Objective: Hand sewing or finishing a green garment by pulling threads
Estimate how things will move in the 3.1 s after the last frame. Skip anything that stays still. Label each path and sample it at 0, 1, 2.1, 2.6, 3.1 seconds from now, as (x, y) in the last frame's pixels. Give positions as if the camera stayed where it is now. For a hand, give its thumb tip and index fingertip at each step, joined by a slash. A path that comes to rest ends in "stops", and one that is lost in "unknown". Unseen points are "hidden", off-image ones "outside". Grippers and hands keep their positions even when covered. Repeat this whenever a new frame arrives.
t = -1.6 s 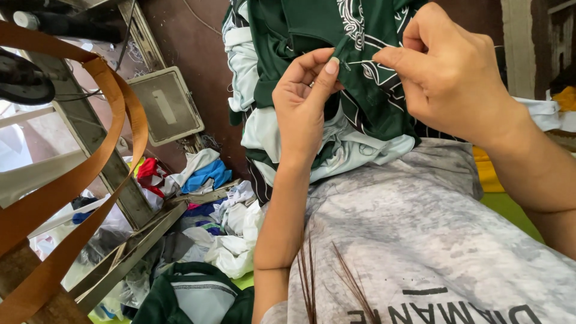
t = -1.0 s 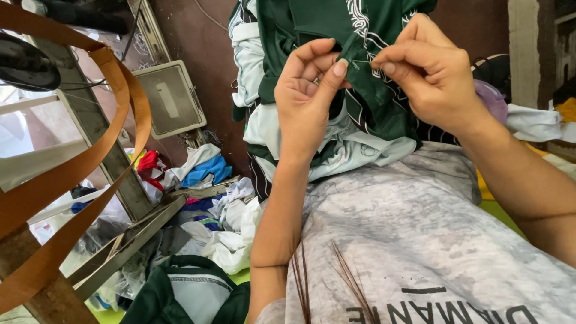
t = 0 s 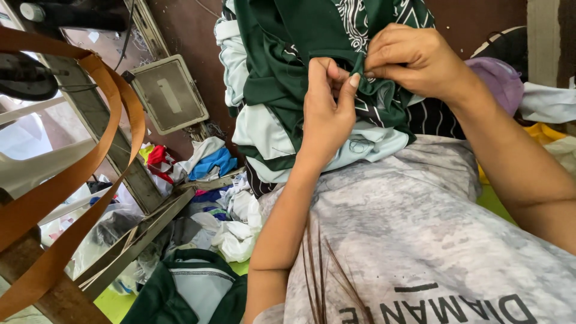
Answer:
green garment with white pattern: (328, 47) (325, 56) (325, 46) (304, 43) (314, 44)
sewing needle with thread: (363, 75) (359, 73) (351, 53) (324, 58) (344, 45)
left hand: (353, 78)/(338, 81) (355, 81)/(344, 80) (339, 69)/(327, 69) (341, 72)/(341, 68) (333, 72)/(314, 63)
right hand: (365, 71)/(366, 72) (359, 67)/(371, 63) (352, 49)/(360, 55) (329, 60)/(323, 38) (352, 46)/(353, 41)

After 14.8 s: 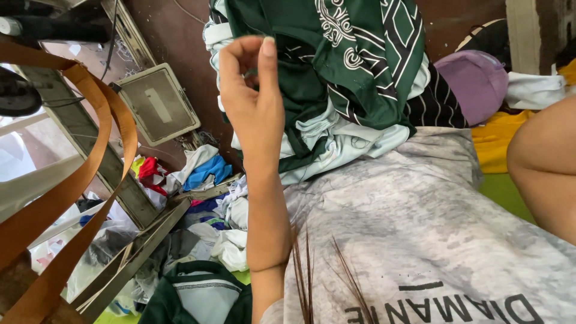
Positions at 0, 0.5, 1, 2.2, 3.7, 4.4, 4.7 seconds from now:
green garment with white pattern: (328, 47) (332, 46) (324, 45) (324, 42) (317, 45) (310, 42) (316, 39)
sewing needle with thread: hidden hidden (355, 31) (347, 45) (339, 59) hidden hidden
left hand: (267, 46)/(267, 47) (320, 47)/(323, 51) (309, 50)/(305, 32) (325, 57)/(320, 35) (321, 74)/(314, 60) (358, 66)/(357, 59) (363, 61)/(363, 56)

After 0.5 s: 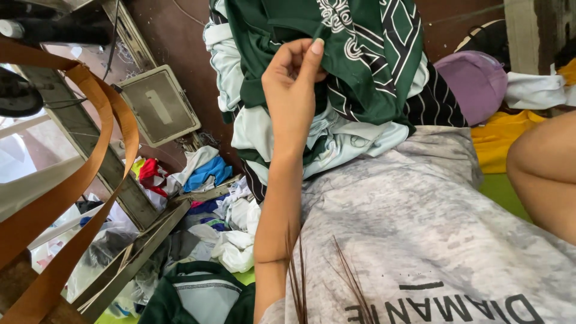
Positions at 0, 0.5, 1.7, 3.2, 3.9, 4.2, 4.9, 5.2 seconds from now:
green garment with white pattern: (328, 43) (321, 42) (321, 39) (313, 41) (307, 41) (312, 37) (314, 40) (310, 44)
sewing needle with thread: hidden (351, 28) (344, 43) (336, 57) hidden hidden hidden hidden
left hand: (316, 44)/(320, 49) (305, 48)/(302, 31) (322, 55)/(317, 33) (318, 71)/(310, 57) (355, 63)/(354, 57) (360, 59)/(360, 54) stops

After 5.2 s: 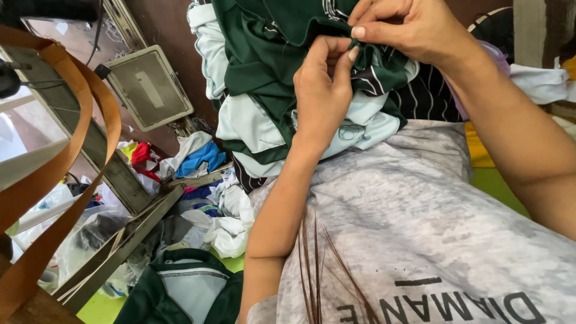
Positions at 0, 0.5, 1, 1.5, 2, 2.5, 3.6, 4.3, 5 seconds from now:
green garment with white pattern: (299, 34) (290, 40) (280, 35) (300, 17) (291, 14) (295, 13) (305, 32) (288, 26) (280, 33)
sewing needle with thread: hidden hidden hidden (338, 24) (332, 18) (330, 8) hidden (316, 47) (316, 57)
left hand: (353, 51)/(351, 51) (348, 50)/(345, 48) (340, 42)/(333, 38) (318, 50)/(315, 31) (310, 47)/(308, 33) (318, 44)/(316, 34) (309, 51)/(293, 41) (309, 59)/(285, 69) (314, 61)/(289, 76)
right hand: (355, 32)/(355, 35) (348, 27)/(357, 28) (344, 23)/(356, 33) (356, 2)/(359, 11) outside/(346, 12) outside/(340, 17) outside (329, 40)/(330, 42) (324, 46)/(322, 42)

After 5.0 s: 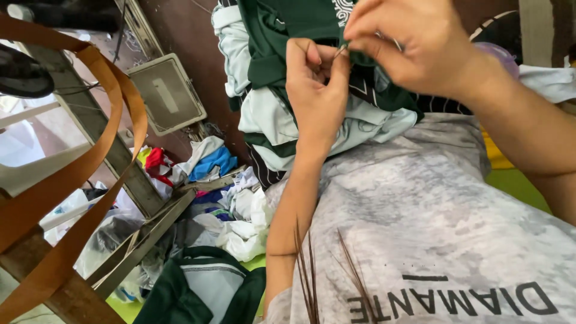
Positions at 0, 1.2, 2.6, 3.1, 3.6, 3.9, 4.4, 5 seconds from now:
green garment with white pattern: (311, 25) (325, 36) (299, 17) (305, 33) (319, 42) (317, 37) stops
sewing needle with thread: (345, 46) hidden hidden hidden hidden hidden (377, 51) (384, 48)
left hand: (342, 51)/(318, 65) (346, 55)/(319, 65) (323, 36)/(313, 5) (268, 82)/(286, 49) (374, 69)/(365, 39) (382, 66)/(373, 38) (377, 56)/(372, 34) (373, 58)/(364, 35)
right hand: (353, 36)/(350, 32) (436, 28)/(428, 23) unknown

